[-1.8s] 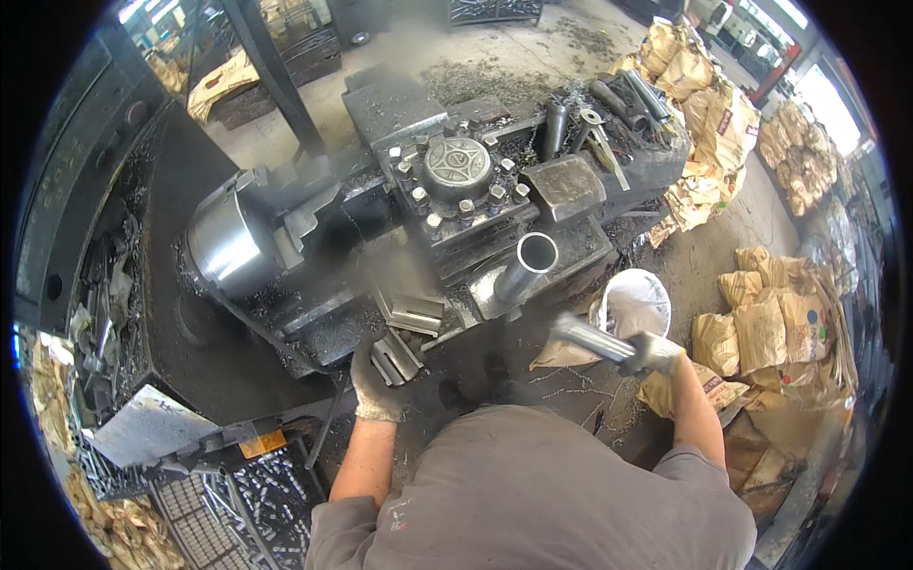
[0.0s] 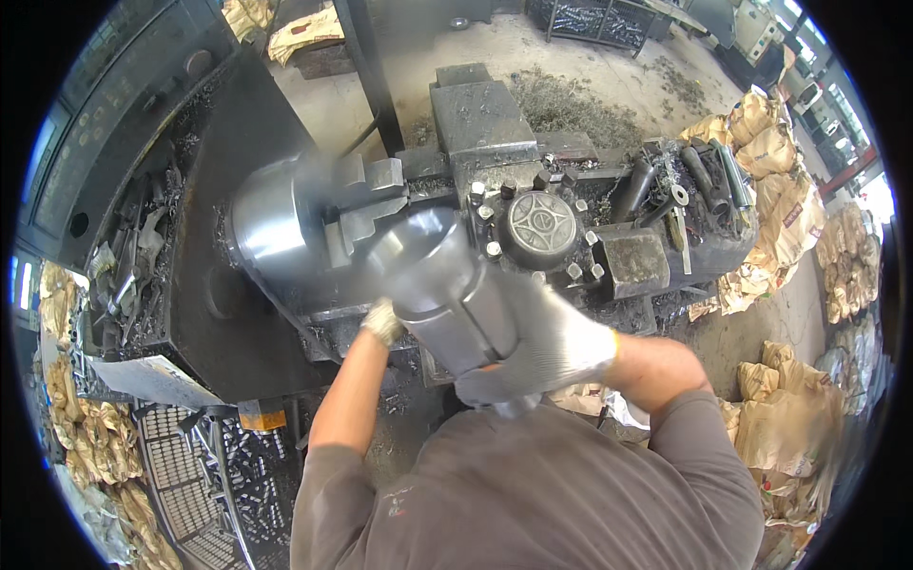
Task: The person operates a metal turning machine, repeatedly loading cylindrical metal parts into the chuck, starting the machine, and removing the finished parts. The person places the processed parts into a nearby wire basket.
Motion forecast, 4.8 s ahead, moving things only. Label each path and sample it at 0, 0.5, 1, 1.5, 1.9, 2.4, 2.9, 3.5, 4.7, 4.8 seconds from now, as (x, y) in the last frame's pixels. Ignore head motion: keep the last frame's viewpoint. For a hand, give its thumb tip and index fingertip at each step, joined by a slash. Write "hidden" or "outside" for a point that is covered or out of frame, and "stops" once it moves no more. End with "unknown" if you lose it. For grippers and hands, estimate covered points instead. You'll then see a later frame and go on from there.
flared steel tube: (449, 299) (445, 163) (423, 184) (403, 181) (414, 189) (414, 189) (414, 189) hidden hidden hidden
left hand: (393, 264)/(409, 261) (390, 301)/(384, 291) (325, 429)/(329, 425) (266, 434)/(279, 435) (267, 426)/(272, 424) (202, 141)/(162, 110) (375, 364)/(367, 348) outside outside outside
right hand: (456, 394)/(441, 310) (487, 165)/(476, 148) (450, 211)/(439, 194) (432, 205)/(434, 191) (461, 178)/(457, 149) (503, 378)/(497, 362) (472, 401)/(463, 387) outside outside outside

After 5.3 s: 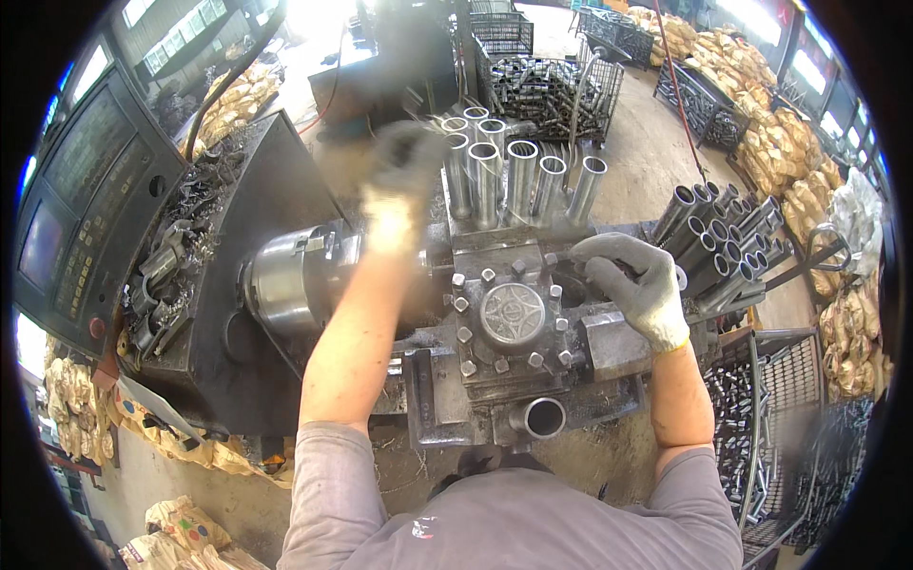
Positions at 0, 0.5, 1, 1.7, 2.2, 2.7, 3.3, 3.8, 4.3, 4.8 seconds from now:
flared steel tube: (406, 257) (406, 250) (413, 267) (488, 207) (397, 432) (453, 430) (561, 428) (536, 421) stops
flared steel tube: (535, 419) (535, 419) (535, 419) (535, 419) (535, 419) (535, 419) (488, 436) (352, 464) (388, 421) (410, 245)
steel split sleeve half: hidden hidden hidden hidden (413, 449) (421, 440) (390, 446) (362, 450) (383, 425) (458, 260)
steel split sleeve half: hidden hidden hidden hidden (427, 437) hidden hidden (442, 433) (396, 413) (457, 232)
left hand: (434, 146)/(427, 141) (311, 277)/(291, 242) (310, 281)/(288, 247) (306, 284)/(285, 251) (398, 409)/(398, 372) (395, 416)/(412, 413) (518, 441)/(487, 408) (302, 439)/(347, 424) (327, 416)/(372, 390) (283, 281)/(254, 258)
right hand: (588, 266)/(578, 254) (423, 271)/(432, 248) (432, 290)/(440, 271) (496, 238)/(495, 198) (417, 484)/(422, 446) (462, 476)/(463, 456) (537, 440)/(541, 401) (454, 466)/(462, 439) (391, 454)/(415, 423) (477, 283)/(427, 209)

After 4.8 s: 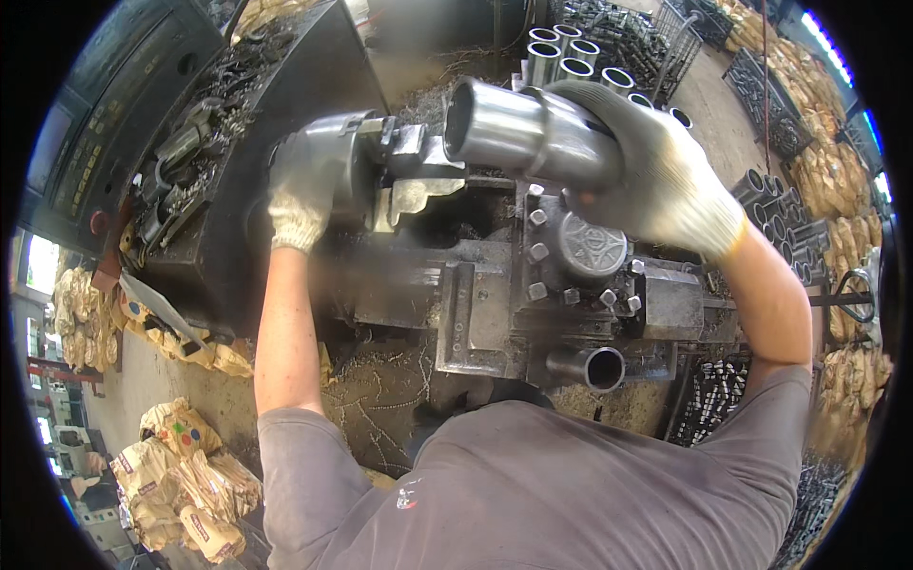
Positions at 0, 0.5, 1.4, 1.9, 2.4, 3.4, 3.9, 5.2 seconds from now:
flared steel tube: (586, 368) (586, 368) (586, 368) (586, 368) (586, 368) (586, 363) (414, 490) outside
flared steel tube: (525, 134) (499, 164) (466, 158) (478, 155) (479, 170) (479, 170) hidden hidden
left hand: (332, 165)/(302, 138) (342, 157)/(305, 134) (281, 385)/(300, 384) (273, 363)/(283, 373) (227, 384)/(210, 377) (402, 443)/(399, 441) (455, 553)/(458, 550) outside
right hand: (579, 200)/(546, 102) (545, 176)/(527, 149) (488, 192)/(498, 188) (504, 178)/(511, 157) (663, 288)/(664, 248) (591, 382)/(600, 332) (422, 495)/(417, 481) outside

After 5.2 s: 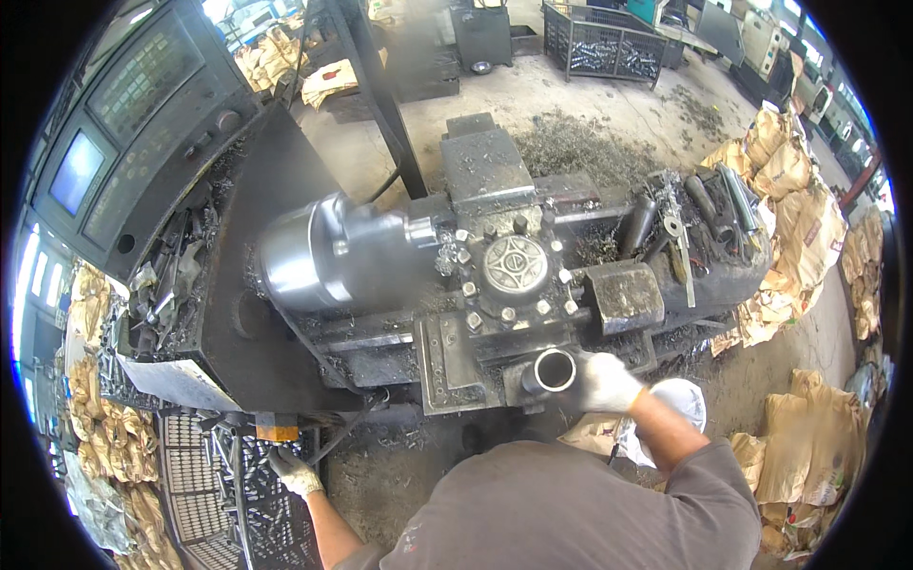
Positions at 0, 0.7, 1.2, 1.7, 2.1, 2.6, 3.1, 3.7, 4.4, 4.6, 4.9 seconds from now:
flared steel tube: (419, 231) (419, 231) (415, 229) (457, 223) (498, 115) (431, 401) (457, 380) (623, 452) hidden hidden hidden
flared steel tube: (545, 376) (546, 374) (546, 374) (546, 374) (546, 374) (546, 374) (546, 374) (546, 374) (438, 432) (382, 405) (384, 336)
steel split sleeve half: hidden hidden hidden hidden hidden (436, 432) (419, 418) (404, 404) (415, 439) (371, 404) (376, 332)
steel split sleeve half: hidden hidden hidden hidden hidden (462, 414) (459, 394) (456, 372) (456, 372) (454, 358) (398, 324)
left hand: (278, 447)/(274, 447) (362, 407)/(355, 400) (354, 300)/(323, 232) (330, 262)/(304, 223) (341, 260)/(309, 223) (388, 358)/(409, 347) (433, 380)/(435, 347) (384, 372)/(417, 371) (405, 390)/(445, 400) (363, 363)/(391, 365) (343, 337)/(366, 301)
right hand: (551, 393)/(557, 360) (435, 232)/(426, 229) (437, 250)/(436, 229) (489, 231)/(486, 207) (508, 175)/(528, 100) (424, 454)/(446, 395) (454, 437)/(485, 382) (625, 487)/(633, 476) (458, 420)/(454, 380) (451, 373)/(463, 356) (379, 371)/(399, 326)

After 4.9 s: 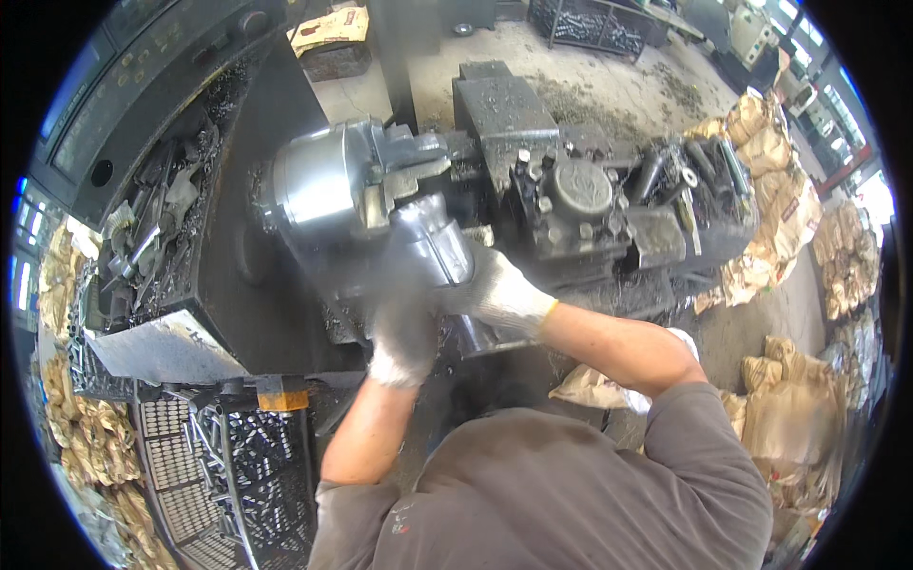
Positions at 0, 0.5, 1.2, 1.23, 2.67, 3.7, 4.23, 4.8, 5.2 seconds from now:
flared steel tube: (442, 264) (467, 157) (452, 152) (451, 153) hidden hidden hidden hidden hidden
left hand: (395, 266)/(407, 230) (357, 406)/(357, 397) (285, 417)/(295, 420) (282, 420)/(292, 420) outside outside (245, 557)/(242, 555) (251, 561)/(254, 561) (242, 556)/(244, 554)
right hand: (433, 307)/(444, 258) (502, 174)/(484, 149) (472, 169)/(453, 131) (475, 160)/(459, 123) (423, 540)/(414, 531) (298, 561)/(300, 557) (284, 484)/(287, 479) (287, 484)/(292, 481) (273, 487)/(278, 484)

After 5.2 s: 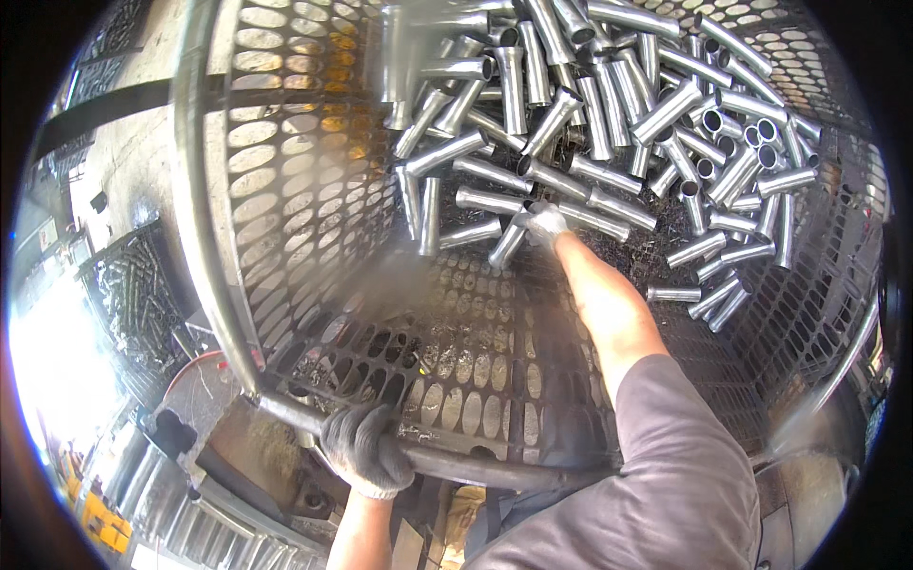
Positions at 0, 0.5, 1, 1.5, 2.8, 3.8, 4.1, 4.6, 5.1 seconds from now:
flared steel tube: hidden hidden hidden outside (325, 569) outside outside outside outside
flared steel tube: (509, 241) (535, 561) outside outside outside stops
flared steel tube: (592, 221) (526, 493) outside outside outside outside outside outside outside
steel split sleeve half: hidden hidden hidden hidden hidden outside (389, 565) stops
left hand: (391, 436)/(386, 412) (435, 446)/(384, 421) outside outside outside outside outside/(397, 567) outside outside
right hand: (514, 219)/(521, 221) (545, 564)/outside outside outside (333, 565)/(320, 553) outside outside/(410, 563) outside outside

